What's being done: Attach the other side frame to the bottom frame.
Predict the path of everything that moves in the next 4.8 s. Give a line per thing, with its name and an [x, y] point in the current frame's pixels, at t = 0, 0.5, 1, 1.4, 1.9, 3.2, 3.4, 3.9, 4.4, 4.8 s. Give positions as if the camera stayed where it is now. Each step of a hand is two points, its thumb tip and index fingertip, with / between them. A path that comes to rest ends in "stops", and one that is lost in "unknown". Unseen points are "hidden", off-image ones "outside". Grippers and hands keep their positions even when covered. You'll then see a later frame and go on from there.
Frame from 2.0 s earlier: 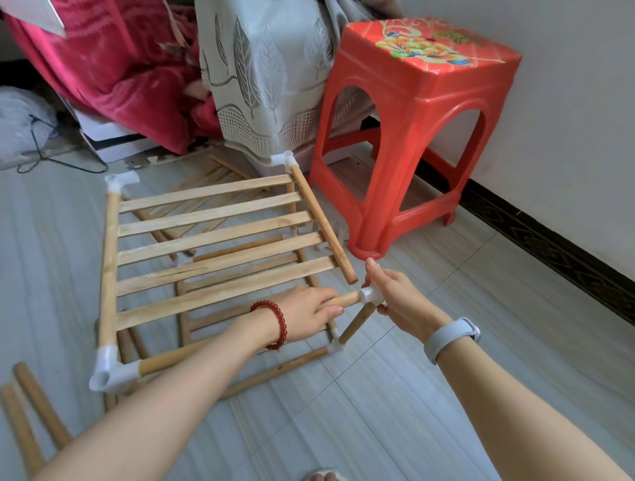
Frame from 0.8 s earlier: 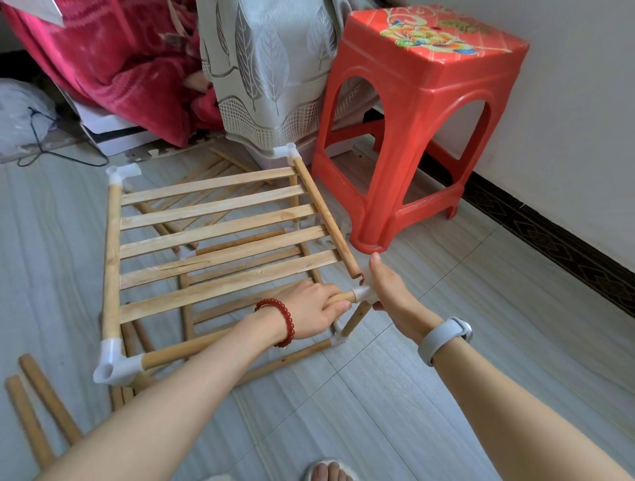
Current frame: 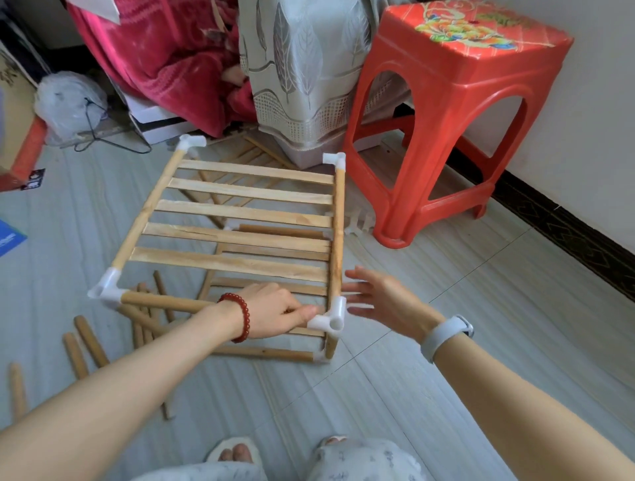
slatted wooden rack frame with white connectors: [243, 238] [223, 254] [243, 249] [218, 245] [207, 247] [229, 243] [227, 240] [234, 246] [220, 246] [256, 239]
left hand: [320, 306]/[287, 328] [321, 340]/[301, 341] [248, 355]/[233, 351] [172, 335]/[185, 327] [161, 340]/[170, 333] [229, 311]/[208, 316] [227, 235]/[201, 264] [159, 241]/[149, 269] [162, 304]/[172, 298] [251, 309]/[258, 265]
right hand: [351, 270]/[338, 279] [306, 278]/[307, 296] [293, 291]/[305, 305] [208, 336]/[208, 318] [200, 326]/[201, 315] [252, 274]/[244, 255] [250, 202]/[234, 192] [151, 209]/[132, 207] [169, 298]/[198, 321] [301, 275]/[315, 296]

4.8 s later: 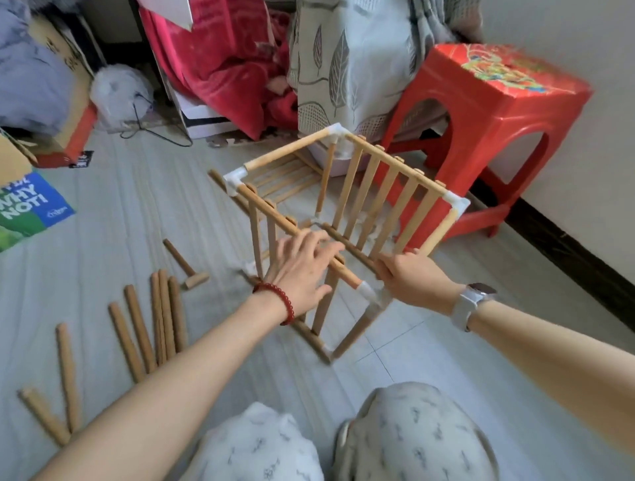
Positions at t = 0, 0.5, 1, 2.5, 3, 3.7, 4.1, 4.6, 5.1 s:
slatted wooden rack frame with white connectors: [342, 223] [342, 222] [336, 225] [335, 226] [311, 239] [306, 200] [315, 215] [326, 223] [304, 222]
left hand: [331, 280]/[341, 244] [344, 271]/[353, 270] [341, 274]/[351, 271] [246, 243]/[228, 218] [220, 243]/[190, 221] [242, 224]/[235, 221] [275, 246]/[256, 233] [224, 258]/[227, 257] [188, 368]/[188, 372]
right hand: [376, 257]/[387, 276] [382, 246]/[377, 260] [362, 260]/[370, 255] [298, 233]/[304, 237] [351, 155]/[352, 147] [270, 259]/[258, 235] [332, 265]/[289, 247] [287, 256]/[280, 252] [235, 256]/[245, 268]

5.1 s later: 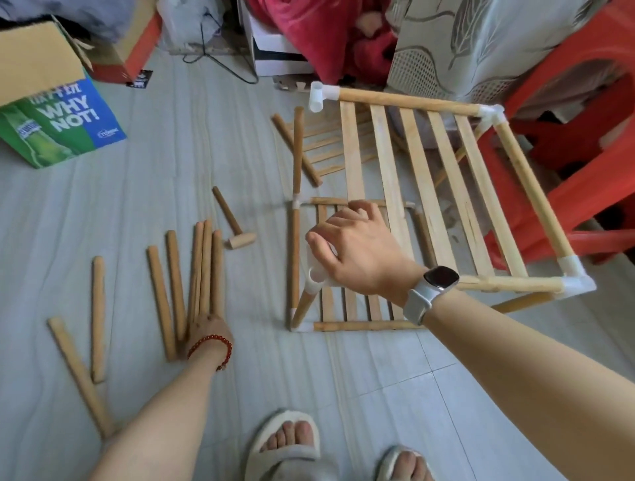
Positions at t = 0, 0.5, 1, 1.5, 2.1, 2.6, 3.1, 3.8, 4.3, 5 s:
slatted wooden rack frame with white connectors: [417, 203] [425, 210] [446, 253] [529, 268] [486, 244] [507, 256] [512, 249] [509, 250] [514, 256] [523, 253]
long wooden rod: [217, 278] [237, 274] [259, 220] [388, 205] [449, 166] [430, 173] [437, 178] [419, 190] [424, 198] [423, 188]
left hand: [219, 336]/[218, 338] [238, 316]/[239, 321] [274, 265]/[283, 257] [426, 238]/[430, 239] [349, 169]/[334, 184] [379, 202]/[369, 220] [366, 201]/[360, 218] [366, 208]/[360, 215] [362, 214]/[361, 223] [354, 208]/[367, 213]
right hand: [312, 232]/[313, 246] [322, 232]/[331, 253] [363, 314]/[366, 329] [474, 288]/[445, 268] [493, 250]/[491, 245] [477, 243]/[476, 241] [484, 248]/[481, 240] [475, 252]/[480, 231] [476, 260]/[475, 246] [475, 250]/[476, 242]

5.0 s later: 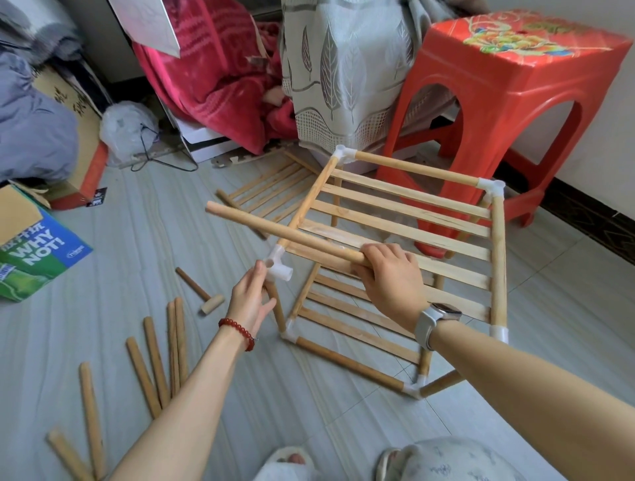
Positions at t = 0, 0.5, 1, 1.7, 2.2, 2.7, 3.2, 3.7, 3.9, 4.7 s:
slatted wooden rack frame with white connectors: [392, 253] [387, 252] [388, 253] [389, 271] [335, 271] [331, 263] stops
long wooden rod: [288, 233] [285, 241] [280, 258] [354, 267] [381, 315] [380, 308] [374, 312] [380, 312] [381, 300] [366, 309]
left hand: [257, 260]/[274, 259] [257, 264]/[275, 265] [268, 269]/[278, 274] [300, 287]/[301, 305] [247, 303]/[256, 312] [244, 305]/[250, 308] [239, 307]/[248, 314] [242, 305]/[251, 310] [241, 307]/[255, 314] [233, 307]/[254, 314]
right hand: [356, 262]/[360, 255] [341, 264]/[350, 260] [339, 276]/[351, 276] [414, 295]/[408, 277] [416, 310]/[406, 298] [416, 311]/[402, 297] [410, 314]/[398, 301] [412, 311]/[401, 301] [411, 292]/[397, 285] [398, 309]/[388, 300]

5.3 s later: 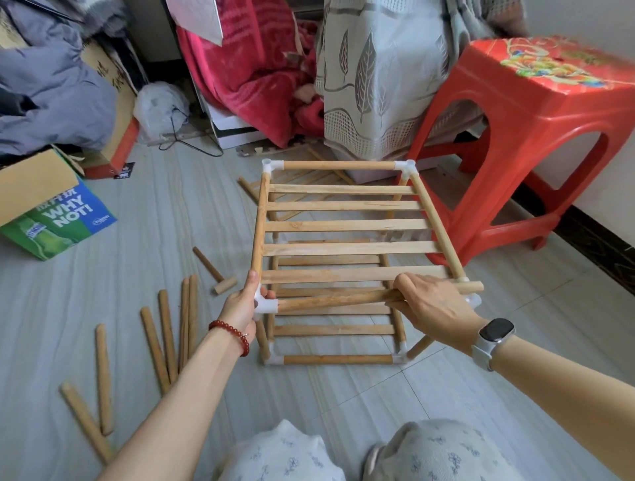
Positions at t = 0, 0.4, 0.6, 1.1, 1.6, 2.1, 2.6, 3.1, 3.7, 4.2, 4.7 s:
slatted wooden rack frame with white connectors: [349, 250] [362, 248] [379, 260] [356, 271] [340, 273] [349, 276] [362, 289] [333, 264] [326, 259] [317, 253] [322, 259]
long wooden rod: [377, 296] [412, 223] [425, 194] [369, 175] [351, 181] [347, 187] [367, 215] [372, 317] [385, 334] [353, 325] [357, 332]
left hand: [253, 270]/[263, 283] [289, 223]/[296, 226] [285, 200]/[298, 208] [222, 176]/[229, 174] [221, 187]/[243, 196] [229, 182]/[234, 209] [350, 224]/[325, 222] [378, 327]/[357, 313] [414, 264]/[445, 243] [387, 262]/[414, 251] [440, 283]/[427, 269]
right hand: [386, 297]/[401, 294] [422, 222]/[431, 218] [433, 189]/[433, 183] [366, 178]/[377, 173] [336, 182]/[344, 181] [448, 138]/[432, 145] [473, 166]/[464, 180] [450, 245]/[443, 255] [452, 273]/[461, 278] [458, 299]/[463, 308] [453, 268]/[452, 280]

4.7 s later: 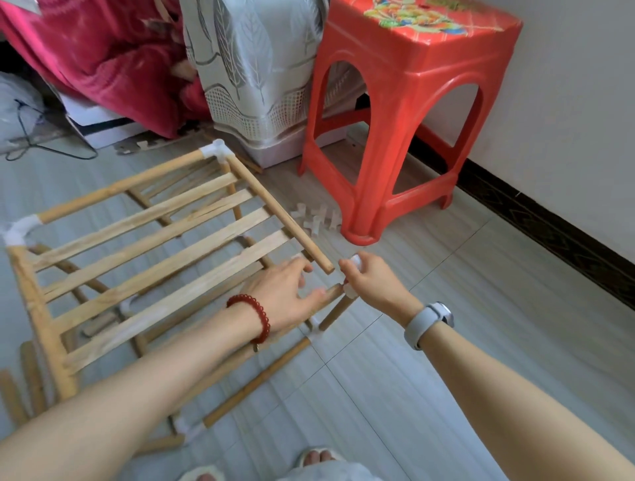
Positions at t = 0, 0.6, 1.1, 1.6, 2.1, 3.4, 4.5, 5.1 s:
slatted wooden rack frame with white connectors: [179, 283] [172, 278] [168, 279] [169, 283] [172, 281] [202, 258] [189, 274] [175, 285]
long wooden rod: [233, 362] [238, 360] [226, 364] [222, 362] [220, 357] [315, 290] [333, 348] [323, 363]
left hand: [323, 283]/[313, 266] [315, 306]/[311, 306] [311, 315]/[306, 319] [310, 312]/[304, 317] [311, 309]/[304, 317] [273, 158]/[267, 155] [328, 322]/[317, 315] [314, 331]/[308, 324]
right hand: [340, 259]/[343, 271] [343, 241]/[340, 265] [346, 255]/[341, 277] [342, 243]/[339, 277] [333, 240]/[328, 272] [311, 161]/[334, 169] [347, 260]/[343, 274] [337, 257]/[338, 292]

